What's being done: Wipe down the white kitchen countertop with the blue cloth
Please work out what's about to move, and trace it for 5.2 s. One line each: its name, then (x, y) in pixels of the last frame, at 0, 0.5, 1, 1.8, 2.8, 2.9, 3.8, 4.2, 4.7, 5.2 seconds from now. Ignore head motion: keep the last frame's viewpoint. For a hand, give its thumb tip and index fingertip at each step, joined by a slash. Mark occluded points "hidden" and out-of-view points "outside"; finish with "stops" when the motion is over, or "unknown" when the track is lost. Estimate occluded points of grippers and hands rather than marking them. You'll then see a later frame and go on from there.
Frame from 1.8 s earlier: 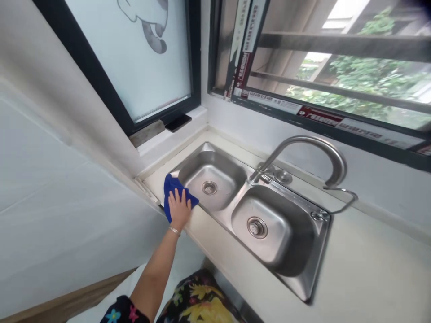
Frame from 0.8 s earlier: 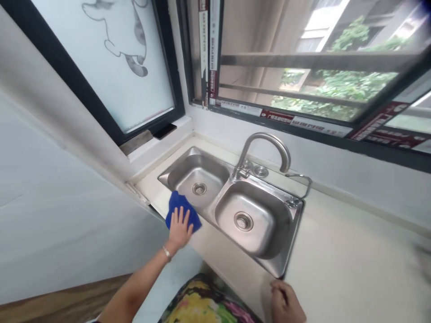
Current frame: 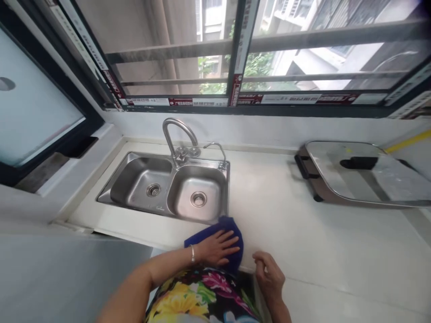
blue cloth: (219, 242) (245, 234) (245, 194) (235, 158) (236, 158) (244, 161) (210, 180) (193, 166) (183, 168) (166, 192)
left hand: (229, 264)/(240, 251) (209, 220)/(216, 214) (156, 228)/(158, 224) (155, 229)/(158, 227) stops
right hand: (262, 260)/(254, 259) (239, 231)/(249, 219) (236, 194)/(241, 184) (230, 156)/(230, 153) (235, 161)/(230, 158) (242, 165)/(239, 161) (213, 174)/(215, 172) (190, 169)/(192, 164) (178, 177)/(178, 172) (165, 205)/(159, 199)

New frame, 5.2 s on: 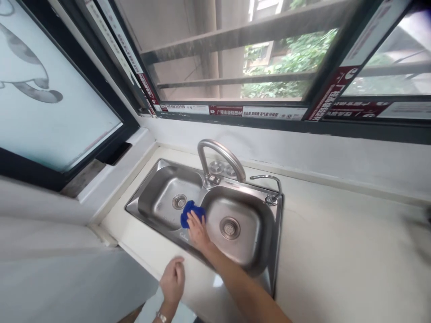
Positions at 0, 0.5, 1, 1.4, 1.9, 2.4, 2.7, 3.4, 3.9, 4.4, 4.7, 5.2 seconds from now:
blue cloth: (193, 214) (198, 247) (261, 279) (284, 221) (276, 246) (252, 251) (247, 262) (243, 285) (252, 299) (255, 287) (253, 287) (260, 322)
left hand: (176, 265)/(181, 260) (176, 265)/(181, 260) (176, 263)/(181, 257) (176, 262)/(180, 258) (177, 265)/(182, 259) (179, 264)/(184, 259) (180, 265)/(185, 259) (215, 284)/(220, 271) (242, 282)/(246, 265) (226, 252)/(234, 244) (230, 248)/(230, 253) unknown
right hand: (190, 230)/(183, 221) (204, 254)/(201, 250) (274, 311)/(259, 294) (283, 235)/(279, 222) (289, 251)/(283, 233) (260, 258)/(259, 253) (252, 256)/(254, 255) (249, 280)/(249, 275) (254, 283)/(271, 294) (284, 274)/(294, 275) (270, 280)/(282, 285) (270, 297)/(284, 302)

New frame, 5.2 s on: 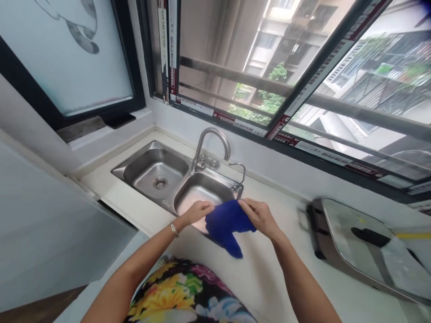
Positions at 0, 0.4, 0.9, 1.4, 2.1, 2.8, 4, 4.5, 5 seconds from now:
blue cloth: (228, 223) (240, 199) (222, 195) (215, 216) (215, 212) (213, 217) (276, 236) (262, 257) (260, 250)
right hand: (237, 204)/(241, 216) (263, 174)/(261, 188) (271, 185)/(271, 192) (251, 220)/(249, 222) (262, 221)/(257, 221) (260, 225)/(254, 225) (343, 293)/(337, 286) (322, 298)/(324, 308) (313, 260)/(309, 267)

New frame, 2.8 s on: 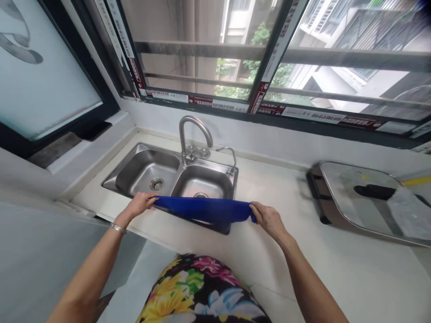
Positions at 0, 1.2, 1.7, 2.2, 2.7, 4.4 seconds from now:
blue cloth: (205, 210) (272, 214) (266, 234) (261, 229) (244, 224) (266, 196)
left hand: (157, 200)/(160, 201) (212, 223)/(222, 221) (197, 220)/(201, 218) (164, 227)/(166, 222) (165, 225)/(166, 221) (164, 218)/(165, 218)
right hand: (253, 207)/(249, 208) (344, 255)/(339, 249) (327, 261)/(331, 269) (313, 229)/(310, 236) (258, 224)/(257, 216) (263, 195)/(269, 187)

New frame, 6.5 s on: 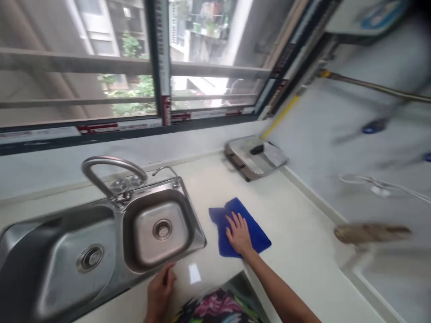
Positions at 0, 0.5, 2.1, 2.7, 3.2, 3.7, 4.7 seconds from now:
blue cloth: (238, 230) outside (273, 184) (248, 202) (275, 258) outside (337, 295)
left hand: (171, 273)/(174, 267) (218, 223)/(221, 223) (214, 213)/(211, 215) (214, 213)/(215, 214) (216, 211)/(214, 210) (219, 210)/(216, 208) (259, 238)/(253, 233)
right hand: (229, 229)/(227, 217) outside/(329, 319) (261, 177)/(262, 173) (235, 197)/(237, 187) (261, 255)/(262, 237) outside (322, 277)/(329, 267)

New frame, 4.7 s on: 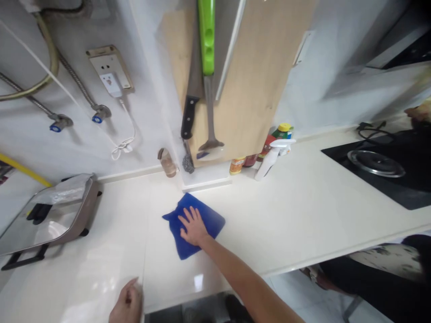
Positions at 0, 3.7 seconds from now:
blue cloth: (193, 224) (293, 175)
right hand: (181, 230)/(179, 216) (277, 170)/(281, 164)

